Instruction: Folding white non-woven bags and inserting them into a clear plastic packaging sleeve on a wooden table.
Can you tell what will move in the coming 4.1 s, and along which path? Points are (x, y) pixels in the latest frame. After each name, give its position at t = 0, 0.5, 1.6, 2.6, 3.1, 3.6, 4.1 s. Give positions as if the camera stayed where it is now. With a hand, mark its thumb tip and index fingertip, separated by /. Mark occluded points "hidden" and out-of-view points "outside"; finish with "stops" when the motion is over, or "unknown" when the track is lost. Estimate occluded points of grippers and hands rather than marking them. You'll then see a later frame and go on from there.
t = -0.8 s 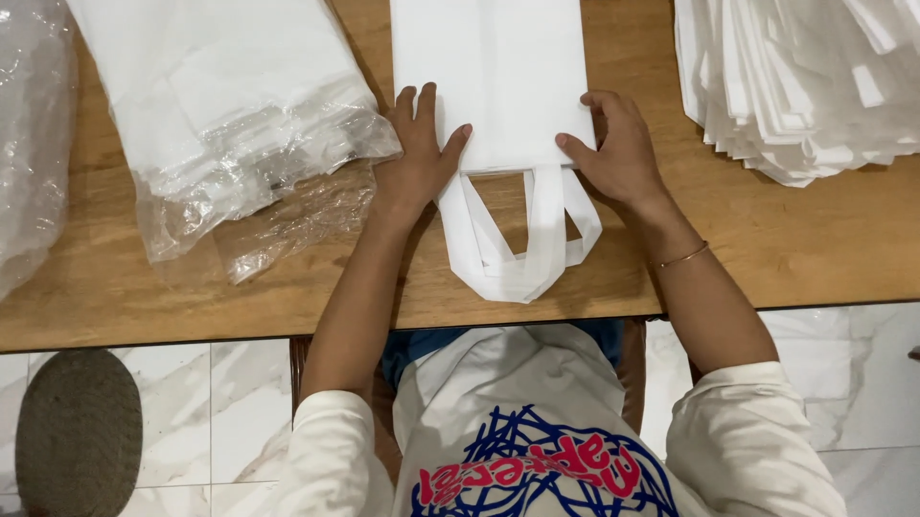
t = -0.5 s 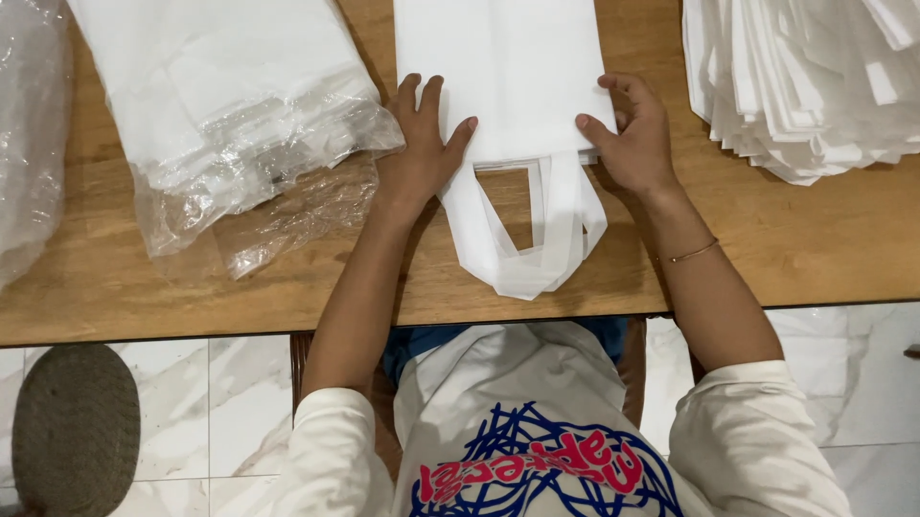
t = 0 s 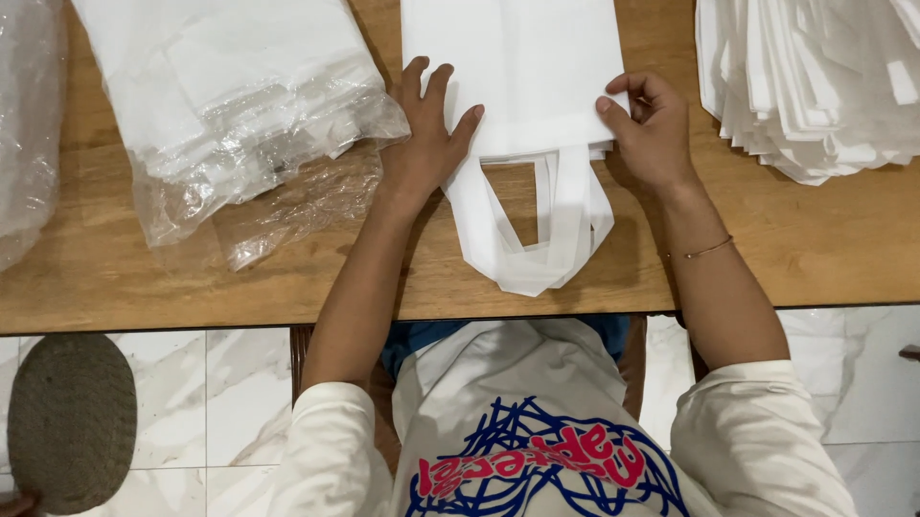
white non-woven bag: (512, 78) (521, 51) outside outside outside outside outside
left hand: (476, 110)/(452, 74) (482, 102)/(462, 63) (448, 102)/(467, 87) (460, 101)/(473, 86) (470, 30)/(485, 5) outside/(486, 14) (566, 147)/(607, 103)
right hand: (602, 100)/(611, 93) (604, 115)/(607, 72) (577, 149)/(629, 75) (635, 109)/(624, 74) (637, 25)/(633, 13) (580, 69)/(564, 35) (582, 66)/(606, 51)

